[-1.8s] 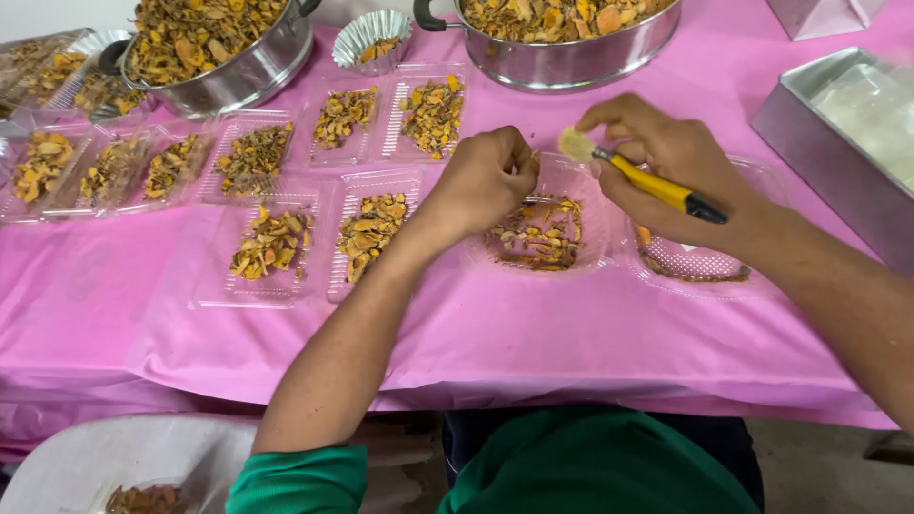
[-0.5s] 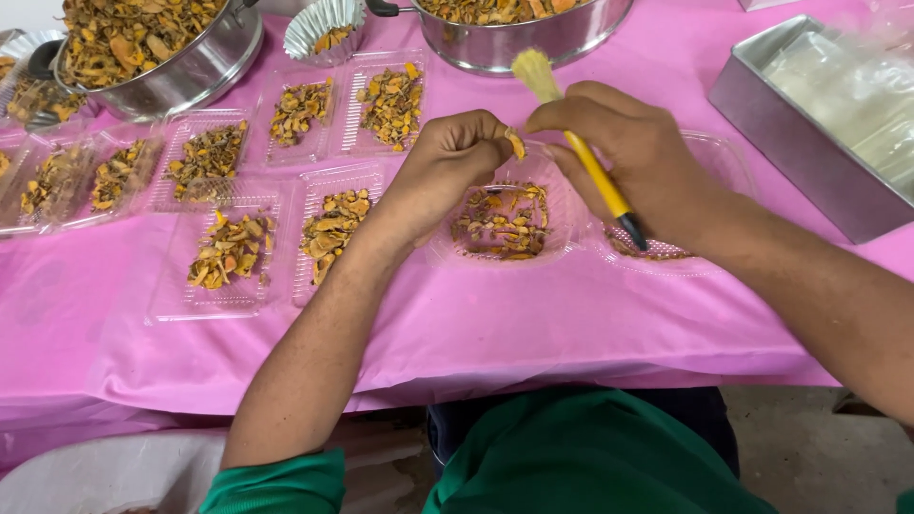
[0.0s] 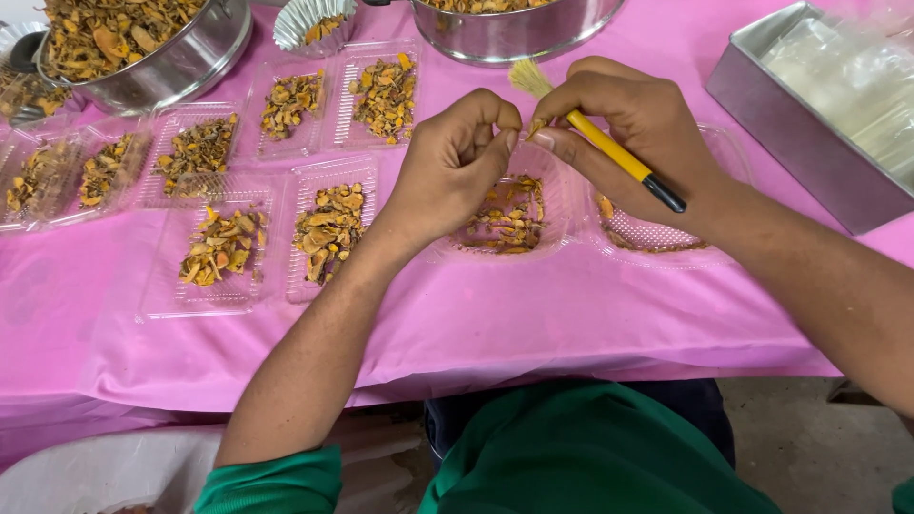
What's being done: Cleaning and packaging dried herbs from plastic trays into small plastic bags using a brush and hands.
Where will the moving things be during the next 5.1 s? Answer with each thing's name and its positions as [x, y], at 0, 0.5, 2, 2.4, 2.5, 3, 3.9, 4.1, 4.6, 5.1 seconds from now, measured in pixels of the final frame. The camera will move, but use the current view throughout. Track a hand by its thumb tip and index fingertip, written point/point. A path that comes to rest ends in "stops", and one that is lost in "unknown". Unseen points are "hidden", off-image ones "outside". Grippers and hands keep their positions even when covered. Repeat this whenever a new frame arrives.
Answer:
yellow-handled brush: [597, 138] [598, 141] [642, 110] [790, 34] [753, 49] [593, 165] [588, 157] [584, 160] [582, 155] [596, 143]
dried orange herb slice: [536, 128] [528, 127] [568, 98] [677, 29] hidden hidden hidden hidden hidden hidden
dried orange herb slice: hidden hidden hidden hidden hidden hidden [534, 160] [534, 157] [534, 149] [534, 141]
left hand: [514, 136]/[516, 146] [515, 150]/[506, 159] [532, 162]/[526, 169] [497, 210]/[507, 219] [504, 224]/[508, 214] [518, 223]/[503, 234] [534, 154]/[521, 188] [531, 155]/[522, 185] [529, 146]/[526, 178] [524, 149]/[529, 159]
right hand: [536, 132]/[533, 126] [528, 130]/[531, 133] [577, 91]/[578, 97] [693, 13]/[689, 37] [662, 30]/[654, 43] [592, 168]/[544, 179] [537, 161]/[544, 157] [543, 161]/[546, 155] [533, 162]/[524, 136] [541, 150]/[539, 137]

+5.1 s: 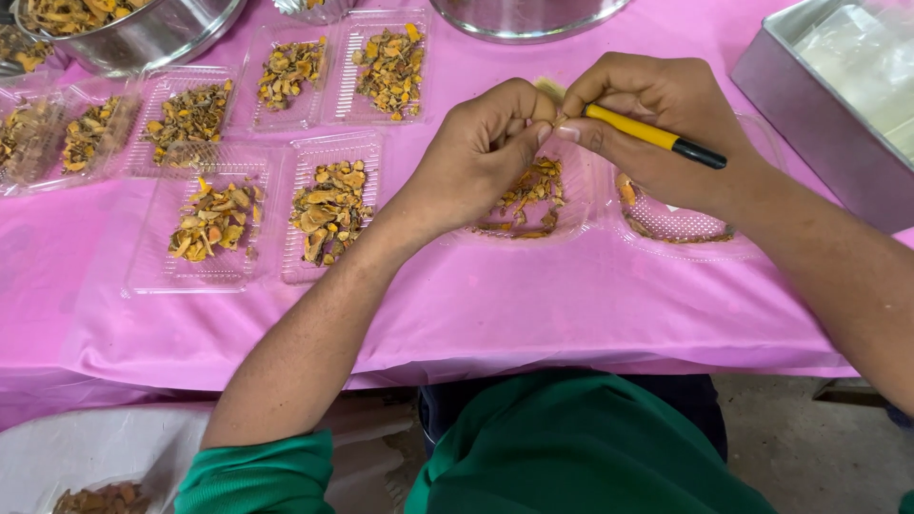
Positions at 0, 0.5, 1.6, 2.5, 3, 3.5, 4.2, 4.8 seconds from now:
yellow-handled brush: [626, 126] [639, 128] [598, 129] [668, 148] [622, 135] [723, 68] [617, 154] [613, 156]
dried orange herb slice: [558, 120] hidden hidden [514, 88] [556, 119] hidden hidden hidden
left hand: [547, 129]/[552, 139] [539, 164]/[529, 159] [532, 129]/[534, 133] [517, 110]/[491, 120] [541, 149]/[523, 150] [526, 191]/[512, 194] [525, 202]/[507, 209] [537, 215]/[520, 218]
right hand: [565, 130]/[564, 116] [555, 143]/[567, 123] [560, 119]/[553, 113] [604, 116]/[600, 106] [561, 120]/[571, 133] [647, 65]/[648, 78] [573, 157]/[583, 162] [571, 159]/[577, 164]

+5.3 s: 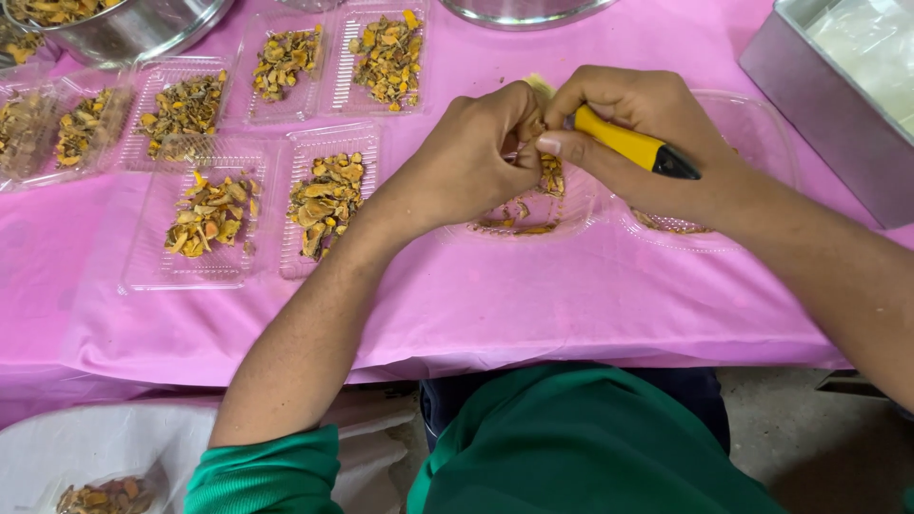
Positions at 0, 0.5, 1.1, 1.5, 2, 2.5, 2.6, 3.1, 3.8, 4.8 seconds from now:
yellow-handled brush: [611, 136] [634, 118] [695, 107] [661, 151] [655, 148] [682, 106] [643, 105] [625, 102] [616, 120] [707, 101]
dried brown herb piece: hidden [553, 103] [535, 84] [535, 85] [514, 56] [535, 71] [554, 86] [556, 96] [548, 107] [535, 93]
left hand: [533, 162]/[527, 151] [544, 123]/[519, 143] [528, 98]/[499, 123] [530, 98]/[524, 110] [513, 72]/[504, 100] [529, 82]/[514, 111] [538, 93]/[524, 125] [541, 96]/[548, 135] [538, 125]/[516, 133] [518, 112]/[503, 119]
right hand: [543, 138]/[551, 138] [562, 100]/[563, 115] [624, 67]/[634, 34] [605, 105]/[600, 103] [587, 111]/[590, 111] [619, 58]/[604, 64] [585, 78]/[574, 63] [568, 78]/[563, 93] [552, 92]/[560, 76] [630, 104]/[617, 98]

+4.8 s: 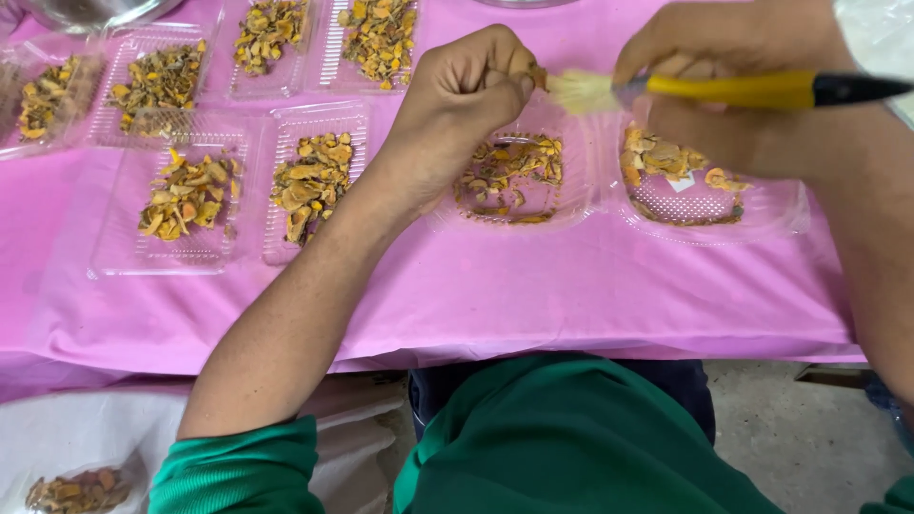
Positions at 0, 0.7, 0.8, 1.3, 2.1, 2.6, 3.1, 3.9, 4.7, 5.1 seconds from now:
yellow-handled brush: [721, 90] [671, 83] [750, 29] [615, 113] [615, 114] [608, 133] [607, 114] [566, 148] [599, 110] [603, 111]
open clear clamshell container: [606, 163] [606, 163] [606, 163] [606, 163] [606, 163] [578, 165] [613, 139] [628, 135] [647, 134] [646, 135]
dried brown herb piece: [538, 76] [598, 92] [649, 43] hidden hidden hidden hidden hidden hidden hidden
left hand: [519, 96]/[503, 103] [556, 107]/[549, 121] [533, 127]/[545, 110] [558, 194]/[542, 174] [493, 168]/[497, 162] [461, 127]/[467, 100] [454, 155]/[480, 105] [495, 139]/[496, 89] [497, 192]/[486, 192] [512, 199]/[504, 212]
right hand: [638, 90]/[625, 84] [600, 97]/[617, 97] [649, 62]/[677, 76] [589, 119]/[578, 86] [584, 114]/[572, 93] [566, 147]/[557, 109] [574, 131]/[558, 119] [528, 165]/[534, 178] [570, 125]/[572, 139] [578, 129]/[573, 143]

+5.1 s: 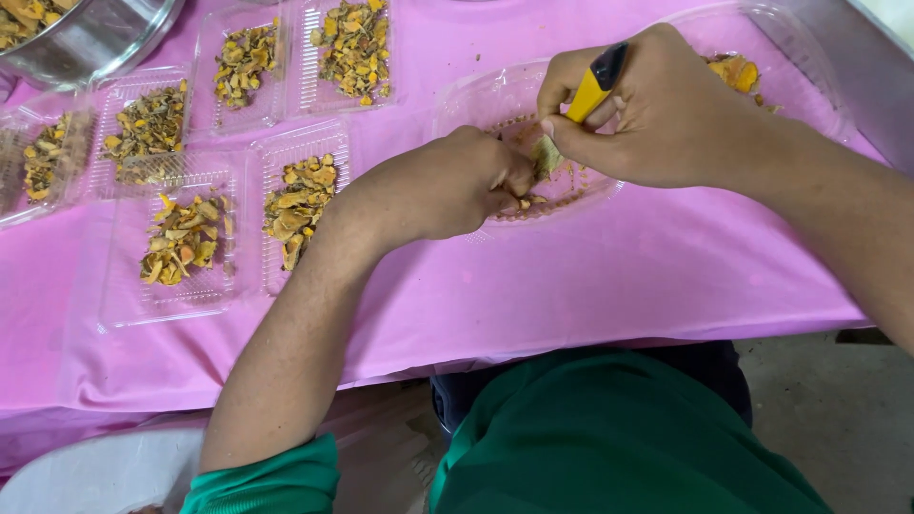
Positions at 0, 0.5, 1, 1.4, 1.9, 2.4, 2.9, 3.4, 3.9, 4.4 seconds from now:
yellow-handled brush: [583, 103] [596, 64] [603, 73] [585, 93] [604, 115] [607, 101] [589, 83] [588, 79] [557, 101] [566, 97]
dried orange herb slice: hidden [528, 98] [538, 119] [530, 129] [492, 94] [476, 84] [511, 98] [532, 89] [516, 126] [537, 134]
left hand: [503, 203]/[496, 218] [527, 109]/[509, 125] [516, 129]/[523, 146] [527, 141]/[489, 154] [483, 115]/[461, 121] [476, 103]/[441, 106] [516, 113]/[477, 130] [498, 110]/[491, 123] [499, 130]/[502, 128] [525, 134]/[520, 146]
right hand: [560, 125]/[555, 141] [533, 81]/[548, 87] [541, 89]/[549, 101] [526, 111]/[528, 114] [572, 100]/[558, 70] [571, 107]/[545, 84] [522, 86]/[525, 87] [556, 85]/[546, 87] [526, 123]/[527, 122] [532, 118]/[530, 117]

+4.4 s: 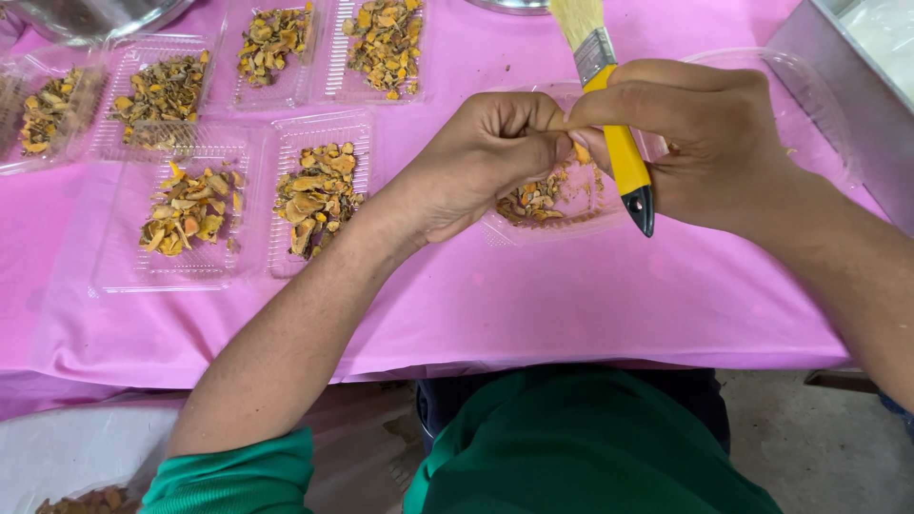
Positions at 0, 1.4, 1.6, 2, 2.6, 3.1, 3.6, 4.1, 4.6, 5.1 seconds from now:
yellow-handled brush: [611, 117] [623, 102] outside [683, 110] [614, 145] [631, 137] [621, 168] [613, 198] [626, 177] [620, 181]
open clear clamshell container: [657, 143] [657, 143] [647, 145] [654, 145] [647, 147] [650, 145] [631, 140] [632, 154] [643, 153] [640, 153]
dried orange herb slice: [578, 148] [560, 107] outside hidden hidden hidden hidden hidden hidden hidden
left hand: [568, 148]/[561, 158] [553, 138]/[540, 138] [503, 113]/[507, 90] [478, 126]/[474, 114] [495, 146]/[483, 119] [558, 202]/[540, 188] [497, 228]/[497, 253] [502, 237]/[488, 217] [506, 223]/[563, 222] [514, 233]/[542, 238]
right hand: [574, 134]/[575, 131] [579, 101]/[581, 96] outside [661, 125]/[637, 88] [606, 168]/[576, 160] [621, 152]/[617, 167] [608, 181]/[640, 190] [607, 206]/[585, 208] [607, 190]/[599, 195] [600, 197]/[589, 194]

